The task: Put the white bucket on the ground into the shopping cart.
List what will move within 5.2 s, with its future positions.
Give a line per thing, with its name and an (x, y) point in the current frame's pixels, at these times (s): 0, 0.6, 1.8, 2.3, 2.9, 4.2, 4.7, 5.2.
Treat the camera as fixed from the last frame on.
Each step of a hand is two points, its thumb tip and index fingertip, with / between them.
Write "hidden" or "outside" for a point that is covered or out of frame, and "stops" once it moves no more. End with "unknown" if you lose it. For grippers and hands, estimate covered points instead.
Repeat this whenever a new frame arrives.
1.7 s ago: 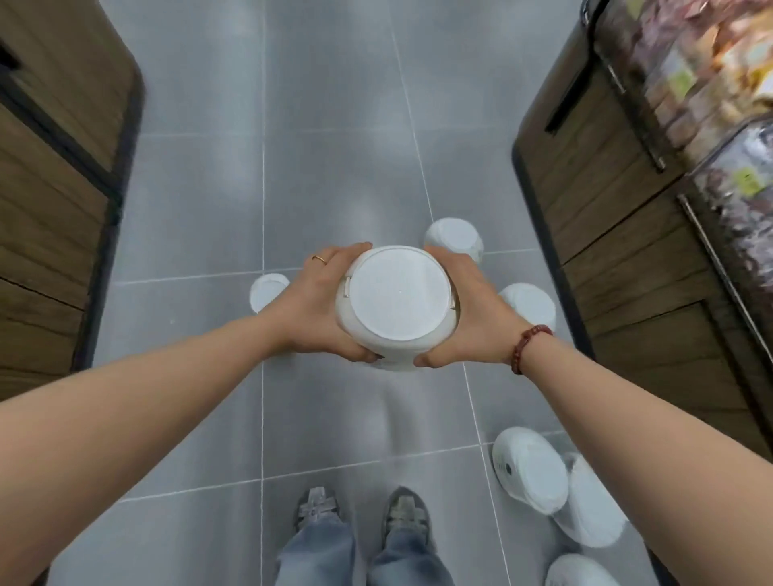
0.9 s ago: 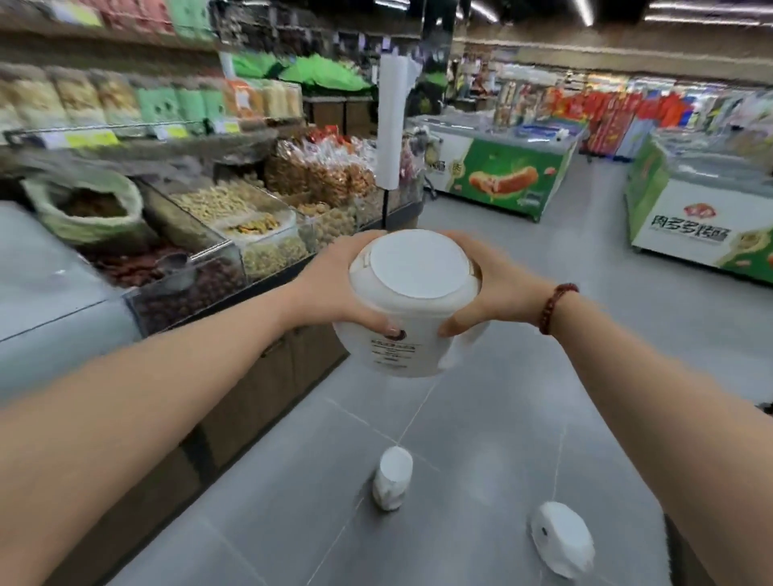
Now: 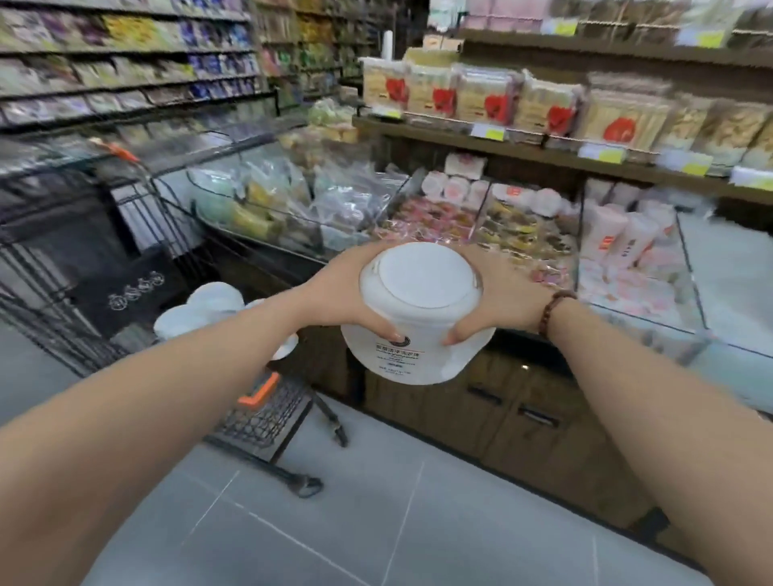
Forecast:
white plastic bucket with lid: (418, 312) (251, 255) (217, 316) (224, 340) (230, 343) hidden hidden hidden
left hand: (402, 336)/(410, 254) (235, 272)/(235, 220) (195, 326)/(230, 299) (201, 356)/(233, 326) (208, 356)/(238, 327) (415, 558)/(461, 545) outside outside
right hand: (450, 334)/(440, 258) (267, 268)/(254, 220) (211, 327)/(243, 298) (215, 359)/(245, 321) (219, 362)/(254, 325) outside outside outside

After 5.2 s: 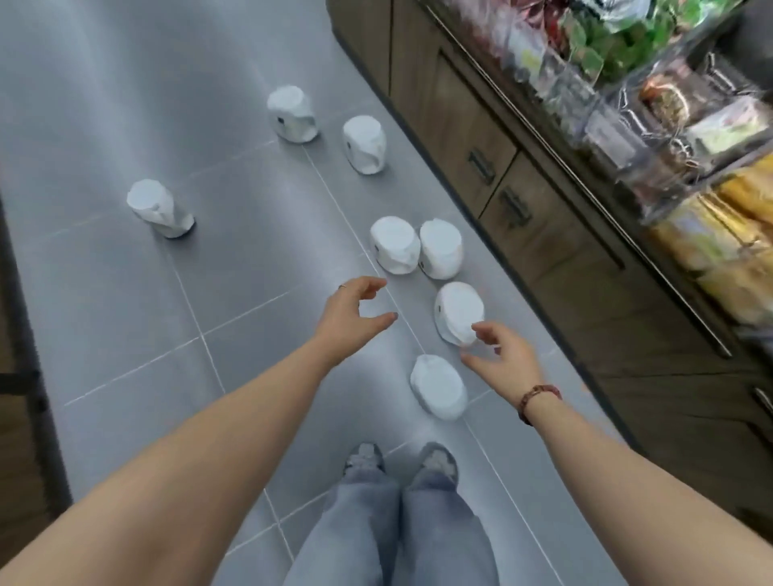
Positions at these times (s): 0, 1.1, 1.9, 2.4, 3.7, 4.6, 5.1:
left hand: (395, 317)/(386, 284) (439, 372)/(428, 359) (431, 414)/(424, 361) (424, 411)/(423, 358) unknown
right hand: (458, 356)/(468, 331) (436, 372)/(450, 364) (427, 409)/(440, 357) (439, 412)/(435, 358) unknown

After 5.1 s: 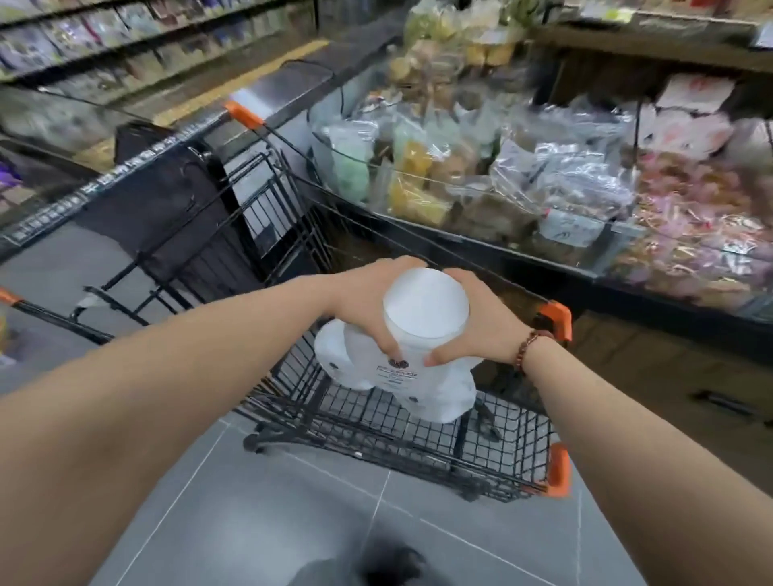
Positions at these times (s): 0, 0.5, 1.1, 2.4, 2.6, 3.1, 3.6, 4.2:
white plastic bucket with lid: (417, 329) (339, 368) (334, 395) (333, 404) (333, 404) hidden hidden hidden
left hand: (403, 357)/(432, 275) (309, 388)/(352, 316) (301, 407)/(339, 345) (389, 350)/(403, 333) (499, 367)/(514, 347) outside unknown
right hand: (425, 359)/(436, 277) (321, 385)/(354, 318) (313, 410)/(347, 350) (401, 369)/(422, 357) (516, 425)/(534, 423) outside unknown

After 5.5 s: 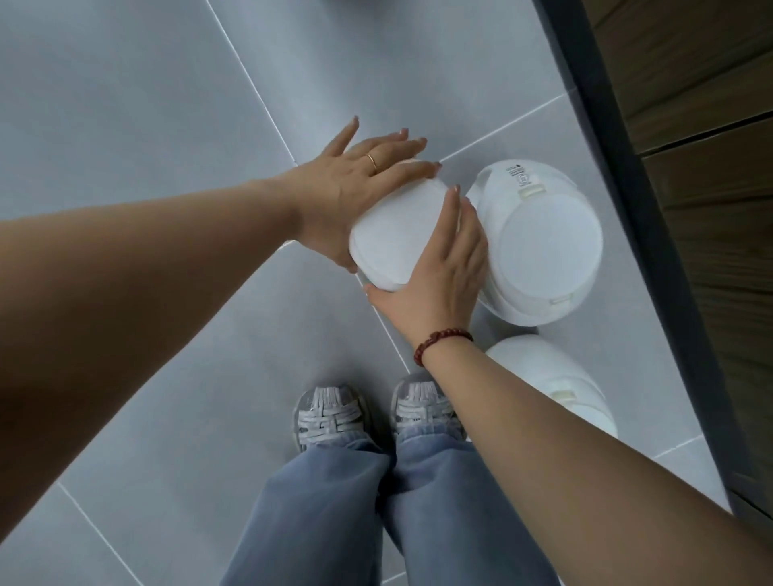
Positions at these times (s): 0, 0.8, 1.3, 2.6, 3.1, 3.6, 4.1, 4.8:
white plastic bucket with lid: (399, 233) (122, 442) hidden hidden hidden hidden hidden hidden
left hand: (366, 274)/(429, 164) outside/(53, 99) unknown

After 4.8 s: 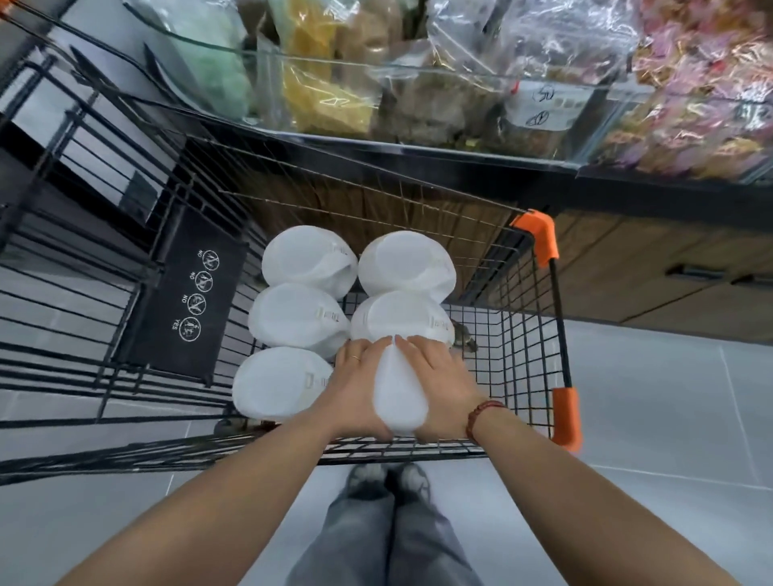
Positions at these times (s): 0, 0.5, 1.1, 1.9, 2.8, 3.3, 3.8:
white plastic bucket with lid: (400, 389) (396, 382) (387, 390) (395, 414) hidden hidden hidden
left hand: (400, 435)/(390, 336) (394, 426)/(385, 335) (391, 409)/(389, 350) (421, 369)/(422, 338) outside outside outside
right hand: (402, 431)/(399, 331) (398, 405)/(392, 334) (389, 395)/(384, 350) (451, 377)/(447, 355) outside outside outside

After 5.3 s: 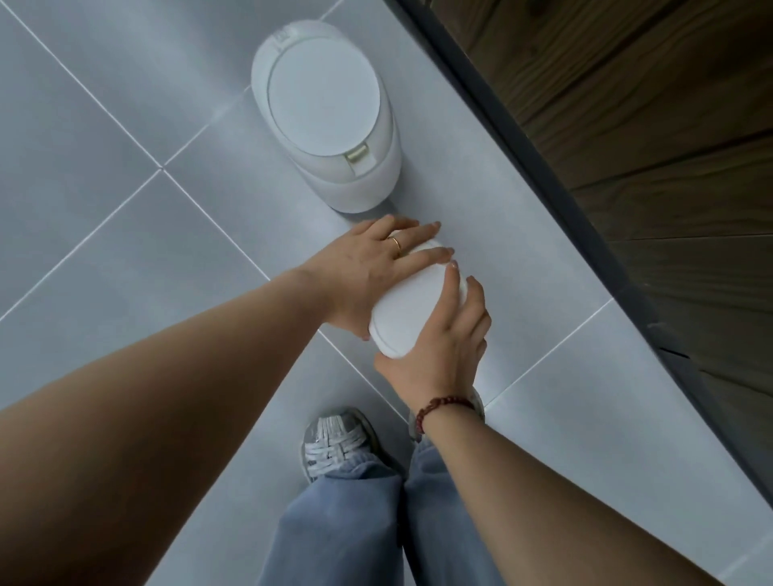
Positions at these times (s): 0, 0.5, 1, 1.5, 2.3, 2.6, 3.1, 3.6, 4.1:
white plastic bucket with lid: (413, 302) (382, 308) hidden hidden hidden hidden hidden hidden hidden
left hand: (383, 339)/(445, 246) (362, 442)/(352, 212) unknown
right hand: (373, 354)/(449, 266) (390, 446)/(366, 212) unknown

